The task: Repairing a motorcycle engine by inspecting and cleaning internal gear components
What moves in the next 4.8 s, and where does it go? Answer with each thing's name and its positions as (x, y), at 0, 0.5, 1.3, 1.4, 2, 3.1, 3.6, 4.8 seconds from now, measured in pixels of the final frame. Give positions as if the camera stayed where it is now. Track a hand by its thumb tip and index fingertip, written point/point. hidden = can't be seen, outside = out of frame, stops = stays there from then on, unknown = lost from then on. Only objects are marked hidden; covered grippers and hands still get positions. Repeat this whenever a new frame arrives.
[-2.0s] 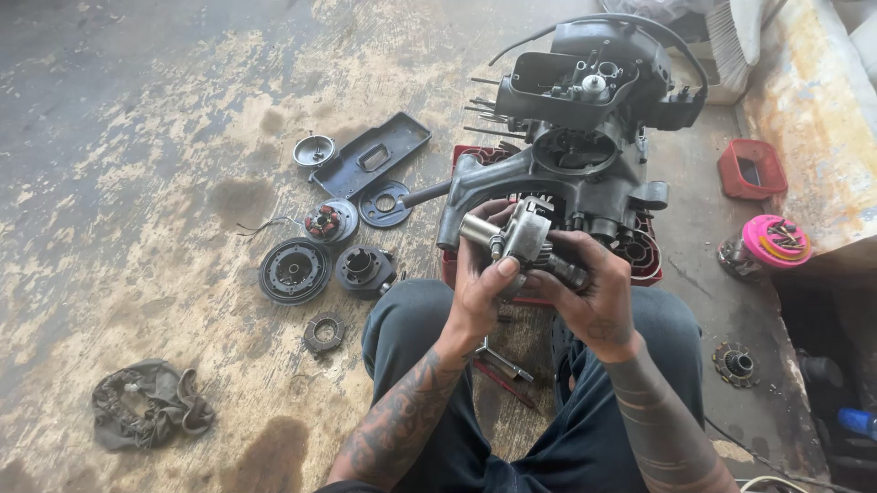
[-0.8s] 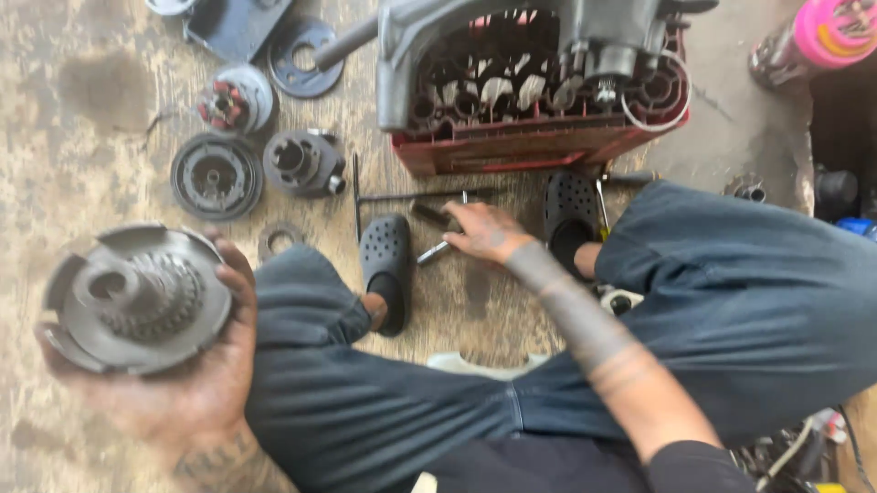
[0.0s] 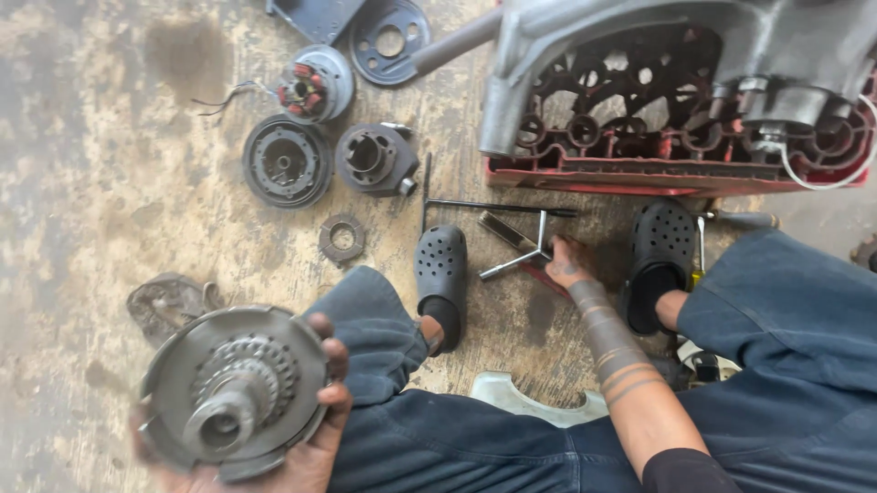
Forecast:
metal clutch gear assembly with shaft: (236, 393) (246, 387) (393, 295) (416, 280) (478, 270) (309, 352) (373, 305) (546, 298)
Y-shaped three-way socket wrench: (539, 253) (539, 253) (539, 269) (538, 269) (565, 257) (589, 230) hidden outside
left hand: (141, 404)/(269, 318) (142, 421)/(262, 315) (298, 310)/(411, 231) (324, 284)/(435, 217) (391, 261)/(509, 211) (202, 369)/(324, 282) (265, 321)/(390, 240) (335, 336)/(443, 196)
right hand: (555, 263)/(553, 251) (544, 281)/(550, 249) (543, 287)/(550, 259) (541, 286)/(549, 276) (562, 266)/(570, 268) (576, 222)/(589, 247) unknown

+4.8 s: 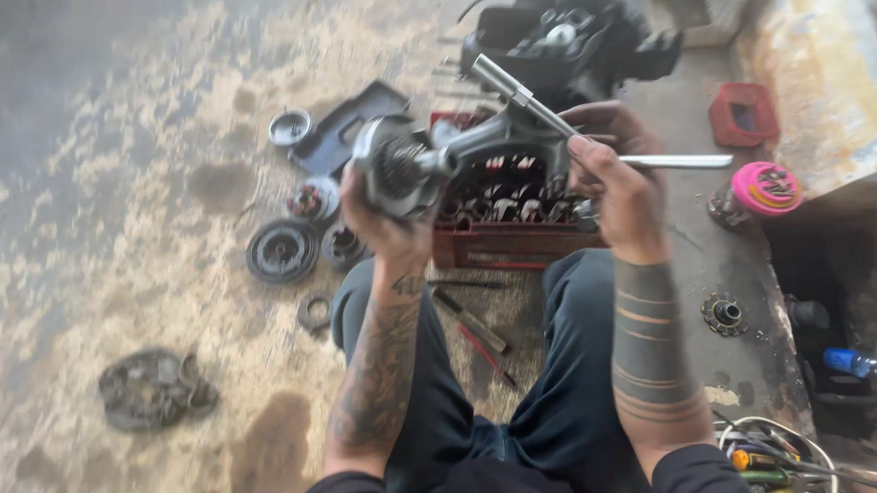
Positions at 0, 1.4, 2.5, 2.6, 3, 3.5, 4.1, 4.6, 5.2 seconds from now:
metal clutch gear assembly with shaft: (399, 166) (375, 172) (354, 166) (356, 166) (373, 165) (393, 166) stops
Y-shaped three-way socket wrench: (586, 148) (563, 187) (642, 136) (656, 128) (624, 139) (610, 137) (616, 137) stops
left hand: (332, 154)/(366, 133) (353, 192)/(348, 147) (297, 175)/(334, 139) (297, 174)/(332, 139) (322, 171)/(355, 143) (344, 161)/(378, 137) stops
right hand: (571, 139)/(563, 114) (541, 190)/(528, 179) (643, 113)/(629, 81) (653, 107)/(659, 73) (649, 106)/(641, 103) (644, 111)/(626, 113) (652, 109)/(632, 112) (658, 110)/(636, 114) (661, 108)/(638, 109)

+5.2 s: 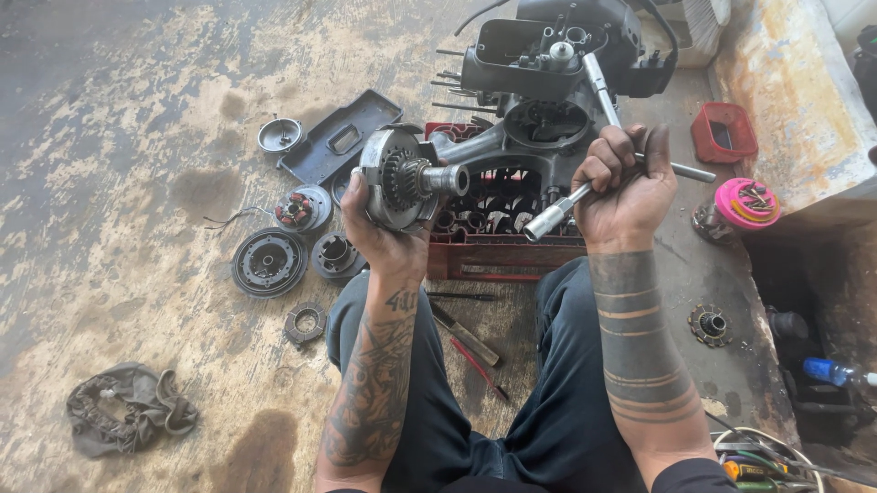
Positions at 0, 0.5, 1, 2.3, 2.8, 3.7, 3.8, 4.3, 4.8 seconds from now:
metal clutch gear assembly with shaft: (401, 178) (403, 178) (403, 177) (414, 175) (415, 177) stops
left hand: (353, 182)/(387, 155) (355, 178)/(396, 148) (353, 177)/(393, 152) (365, 176)/(409, 143) (365, 174)/(415, 140) (369, 176)/(414, 139) (369, 177)/(414, 141) stops

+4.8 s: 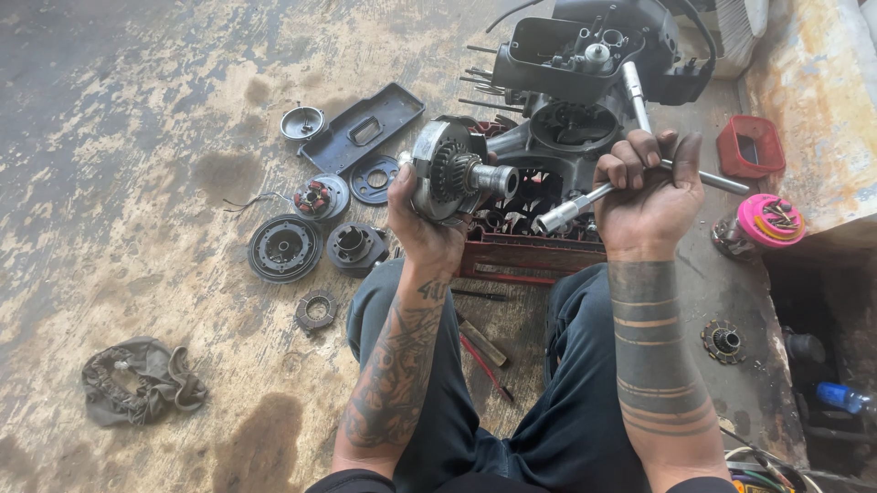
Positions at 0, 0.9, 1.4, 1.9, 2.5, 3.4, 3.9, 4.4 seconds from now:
metal clutch gear assembly with shaft: (449, 171) (455, 174) (459, 174) (454, 178) (453, 179) (439, 168) (432, 173) (431, 170)
Y-shaped three-way socket wrench: (652, 159) (624, 160) (590, 165) (599, 164) (603, 160) (581, 160) stops
left hand: (405, 168)/(450, 137) (412, 171)/(449, 142) (417, 168)/(460, 139) (416, 177)/(450, 137) (418, 187)/(455, 146) (423, 178)/(421, 142) (421, 196)/(404, 157) (418, 186)/(409, 151)
right hand: (700, 138)/(672, 134) (585, 166)/(585, 156) (527, 205)/(553, 182) (519, 207)/(558, 183) (528, 187)/(569, 170) (527, 169)/(545, 162) (524, 171)/(534, 165) (524, 162)/(535, 158)

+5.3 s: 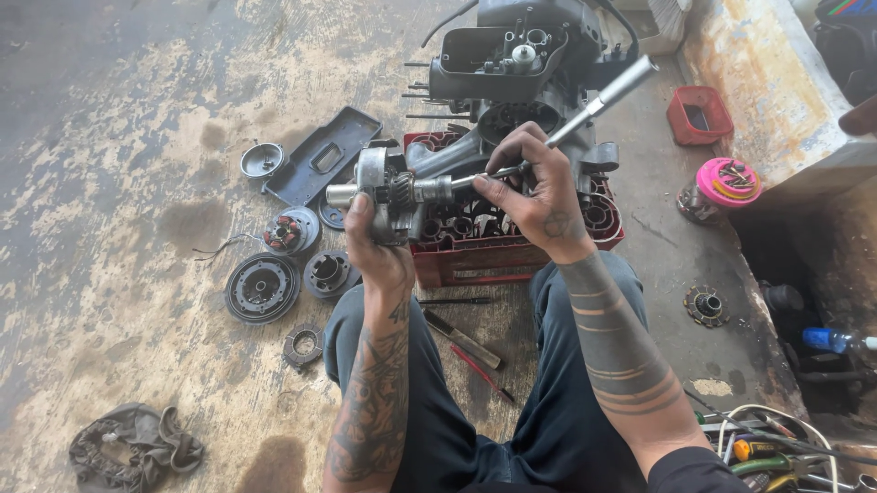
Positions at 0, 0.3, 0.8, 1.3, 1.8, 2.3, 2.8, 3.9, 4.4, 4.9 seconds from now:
metal clutch gear assembly with shaft: (386, 193) (387, 194) (393, 196) (392, 197) (391, 198) (379, 194) (403, 193) (372, 190) (403, 195) (403, 206)
Y-shaped three-way socket wrench: (529, 162) (531, 161) (543, 161) (536, 162) (542, 162) (558, 156) (601, 139) (587, 156) (519, 166) (459, 191)
left hand: (368, 201)/(373, 173) (361, 201)/(377, 172) (373, 203)/(372, 166) (381, 212)/(364, 180) (372, 213)/(365, 180) (350, 211)/(367, 171) (359, 204)/(386, 169) (310, 188)/(386, 150) (365, 214)/(383, 169) (420, 259)/(379, 180)
right hand: (471, 177)/(488, 171) (472, 179)/(489, 175) (485, 176)/(500, 169) (479, 176)/(495, 169) (483, 177)/(500, 171) (508, 163)/(530, 145) (626, 123)/(571, 114) (623, 153)/(549, 93) (498, 172)/(476, 163) (445, 198)/(435, 211)

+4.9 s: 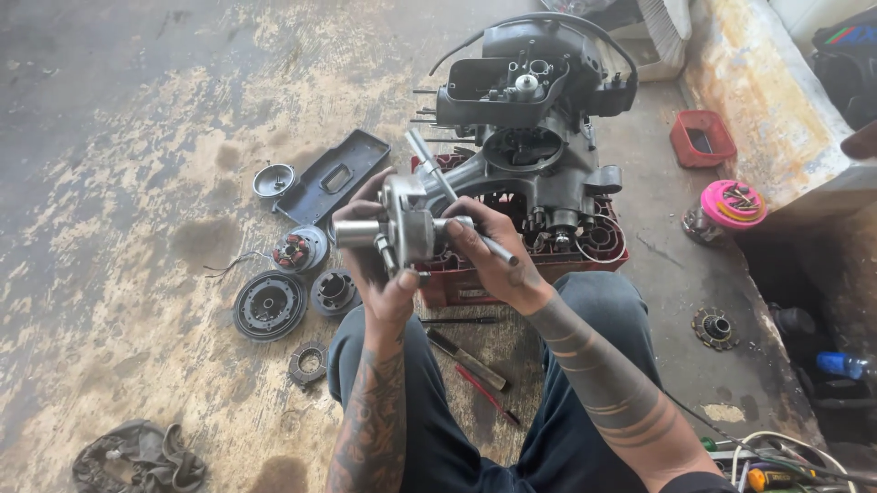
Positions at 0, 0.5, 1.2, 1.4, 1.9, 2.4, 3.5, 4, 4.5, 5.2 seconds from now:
metal clutch gear assembly with shaft: (406, 227) (468, 241) (511, 247) (514, 254) (498, 270) (488, 286) (265, 321) (299, 317) (297, 316) (285, 329)
Y-shaped three-way socket wrench: (460, 214) (486, 213) (565, 181) (568, 195) (532, 216) (518, 229) (471, 360) (484, 359) (493, 365) (480, 356)
left hand: (420, 279)/(382, 203) (502, 300)/(450, 220) (503, 286)/(486, 252) (473, 263)/(463, 248) (461, 284)/(470, 231) (472, 297)/(466, 245) (235, 332)/(257, 299) (265, 311)/(302, 287) (265, 311)/(302, 288) (250, 322)/(286, 300)
right hand: (447, 220)/(437, 233) (465, 204)/(460, 203) (543, 172)/(540, 196) (536, 194)/(539, 217) (493, 219)/(505, 239) (480, 243)/(495, 254) (460, 368)/(463, 370) (488, 367)/(472, 365) (481, 366)/(482, 371) (478, 356)/(463, 357)

